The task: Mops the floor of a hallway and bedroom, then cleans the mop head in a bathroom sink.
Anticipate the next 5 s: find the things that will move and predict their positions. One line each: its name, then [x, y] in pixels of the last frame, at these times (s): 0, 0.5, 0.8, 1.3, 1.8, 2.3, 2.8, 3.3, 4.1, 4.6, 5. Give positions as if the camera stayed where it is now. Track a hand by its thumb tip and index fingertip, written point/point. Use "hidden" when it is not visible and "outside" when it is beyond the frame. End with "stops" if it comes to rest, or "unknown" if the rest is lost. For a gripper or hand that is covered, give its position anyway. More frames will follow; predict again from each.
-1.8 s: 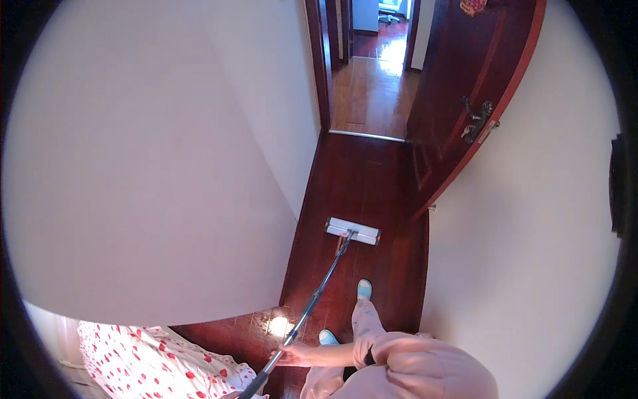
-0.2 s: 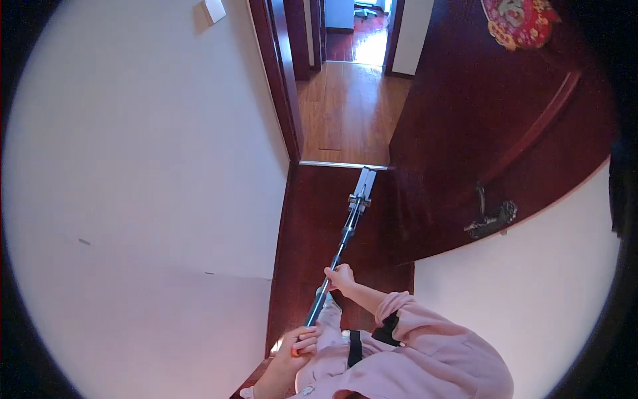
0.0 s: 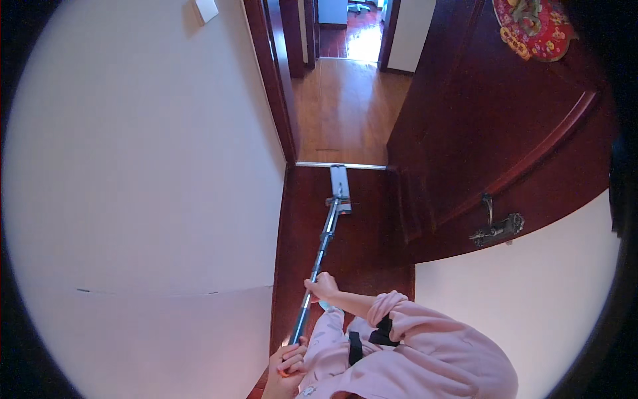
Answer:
flat mop with metal handle: [324, 244] [292, 249] [296, 246] [299, 230] [282, 196] [267, 210] [242, 209] [264, 193] [268, 223] [262, 288] [248, 254]
left hand: [292, 347]/[298, 342] [279, 365]/[284, 366] [254, 380]/[263, 371] [222, 335]/[233, 335] [230, 284]/[240, 287] [185, 311]/[197, 314] [191, 328]/[204, 328] [151, 326]/[166, 326] outside/[260, 397] outside outside
right hand: [305, 282]/[311, 290] [285, 272]/[286, 282] [287, 273]/[288, 288] [294, 254]/[293, 261] [280, 223]/[281, 227] [277, 236]/[278, 242] [243, 238]/[245, 246] [273, 227]/[273, 237] [268, 251]/[269, 261] [259, 315]/[263, 323] [253, 281]/[259, 284]

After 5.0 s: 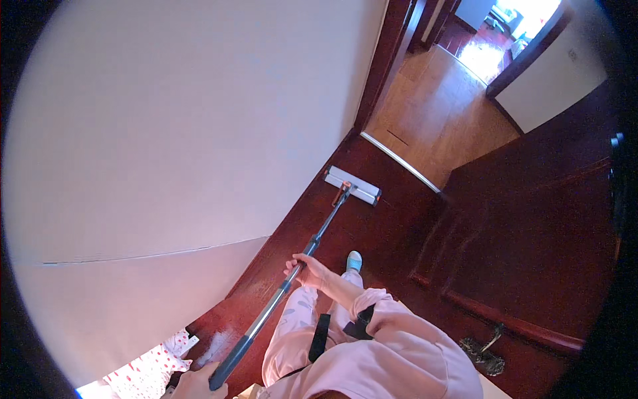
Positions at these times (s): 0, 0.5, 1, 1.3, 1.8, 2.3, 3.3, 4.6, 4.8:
flat mop with metal handle: [313, 245] [311, 248] [306, 255] [307, 248] [303, 247] [303, 249] [315, 252] [359, 183] [374, 171]
left hand: [221, 387]/[219, 367] [231, 371]/[228, 360] [228, 366]/[228, 350] [219, 351]/[218, 336] [202, 338]/[203, 322] [201, 336]/[205, 319] [192, 332]/[197, 321] [361, 165]/[360, 175] [386, 167]/[381, 162]
right hand: [294, 257]/[298, 264] [299, 246]/[299, 252] [295, 246]/[296, 251] [292, 240]/[292, 245] [284, 239]/[283, 244] [285, 238]/[283, 244] [294, 234]/[292, 237] [311, 246]/[306, 240] [322, 240]/[315, 234]

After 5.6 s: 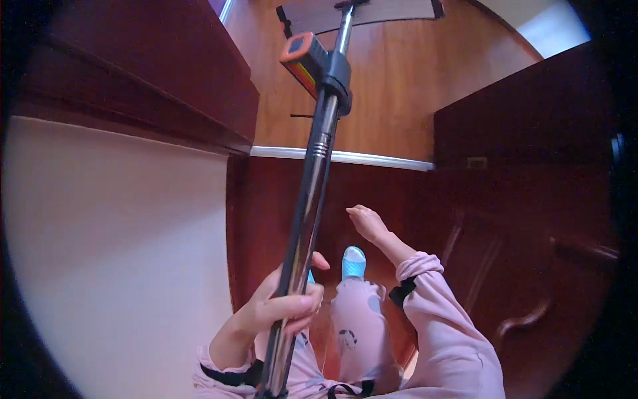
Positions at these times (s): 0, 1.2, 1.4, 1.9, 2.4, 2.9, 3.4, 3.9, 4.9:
flat mop with metal handle: [310, 199] [317, 192] [314, 192] [318, 193] [325, 198] [323, 197] [324, 191] [327, 202] [314, 201]
left hand: [317, 293]/[328, 260] [357, 327]/[345, 302] [355, 324]/[343, 300] [355, 326]/[341, 300] [365, 332]/[349, 304] [362, 332]/[347, 309] [372, 325]/[351, 300] [369, 340]/[349, 312] [338, 335]/[327, 309]
right hand: [357, 212]/[354, 207] [354, 189]/[359, 169] [354, 194]/[349, 182] [372, 189]/[369, 187] [362, 180]/[366, 181] [353, 171]/[350, 167] [364, 197]/[364, 194] [362, 168]/[362, 166] [386, 210]/[385, 206]

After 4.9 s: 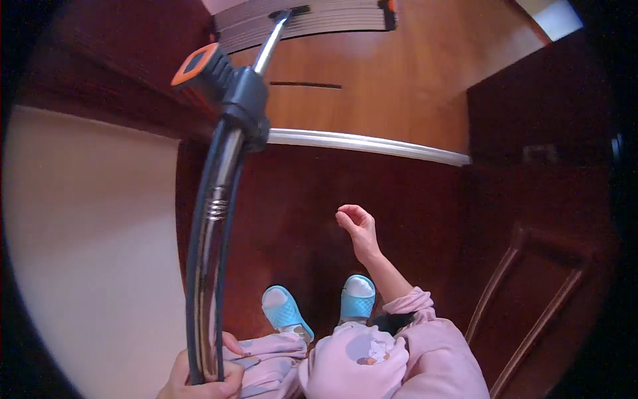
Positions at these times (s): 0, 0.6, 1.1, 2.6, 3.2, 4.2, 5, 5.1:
flat mop with metal handle: [216, 211] [212, 217] [229, 228] outside outside outside outside outside
left hand: [239, 393]/[238, 350] [228, 391]/[229, 348] outside/[258, 362] outside unknown
right hand: [340, 213]/[339, 209] [333, 156]/[332, 152] [314, 153]/[311, 146] outside outside outside outside outside

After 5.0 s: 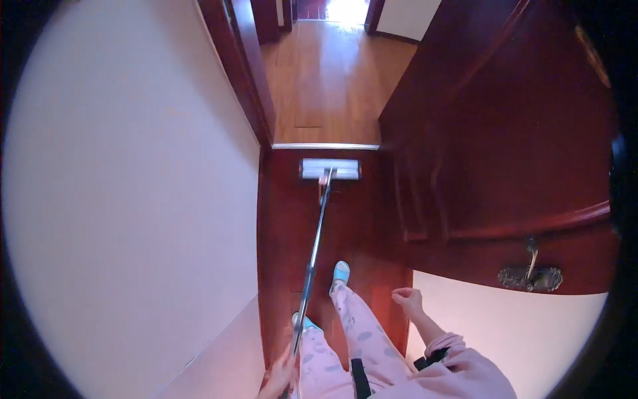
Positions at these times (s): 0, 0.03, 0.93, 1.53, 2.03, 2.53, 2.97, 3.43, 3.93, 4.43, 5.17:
flat mop with metal handle: [314, 254] [307, 258] [332, 187] [311, 118] [278, 81] [300, 121] [326, 46] [365, 28] [416, 56] [438, 71] [519, 125]
left hand: [296, 355]/[293, 342] [293, 363]/[290, 350] [326, 299]/[316, 271] [91, 12]/[94, 7] [220, 109]/[235, 115] [234, 197]/[233, 200] [277, 66]/[268, 69] [333, 27]/[336, 28] [397, 52]/[398, 53] [424, 56]/[422, 55] [516, 113]/[514, 113]
right hand: [394, 295]/[394, 293] [392, 297]/[391, 294] [319, 232]/[310, 228] [324, 94]/[321, 93] [245, 96]/[241, 102] [278, 91]/[272, 99] [334, 29]/[329, 35] [357, 29]/[354, 31] [418, 63]/[416, 64] [459, 83]/[457, 83] [521, 149]/[519, 149]

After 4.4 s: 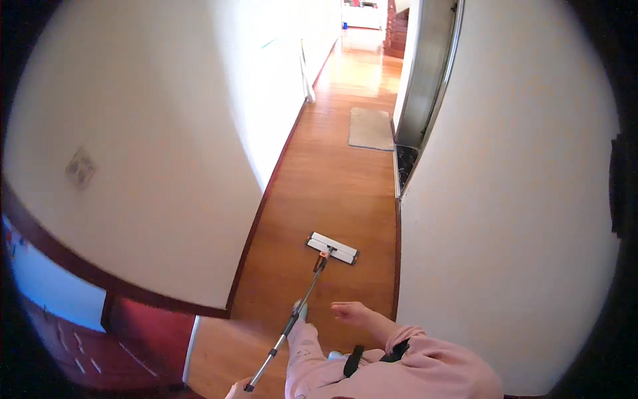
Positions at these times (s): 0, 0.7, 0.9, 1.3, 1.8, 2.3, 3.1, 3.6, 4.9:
flat mop with metal handle: [293, 319] [429, 92] [456, 78] [496, 71] [501, 104] [510, 104] [534, 89] [543, 94] [553, 116]
left hand: [262, 384]/[257, 373] [417, 95]/[415, 96] [446, 77]/[445, 78] [490, 65]/[489, 66] [484, 96]/[484, 97] [491, 97]/[491, 99] [532, 82]/[531, 83] [548, 89]/[549, 89] [558, 100]/[562, 101]
right hand: [338, 299]/[334, 297] [467, 120]/[465, 121] [480, 104]/[479, 104] [505, 86]/[503, 86] [514, 111]/[512, 111] [516, 121]/[515, 122] [534, 120]/[534, 122] [549, 123]/[549, 123] [549, 157]/[547, 164]

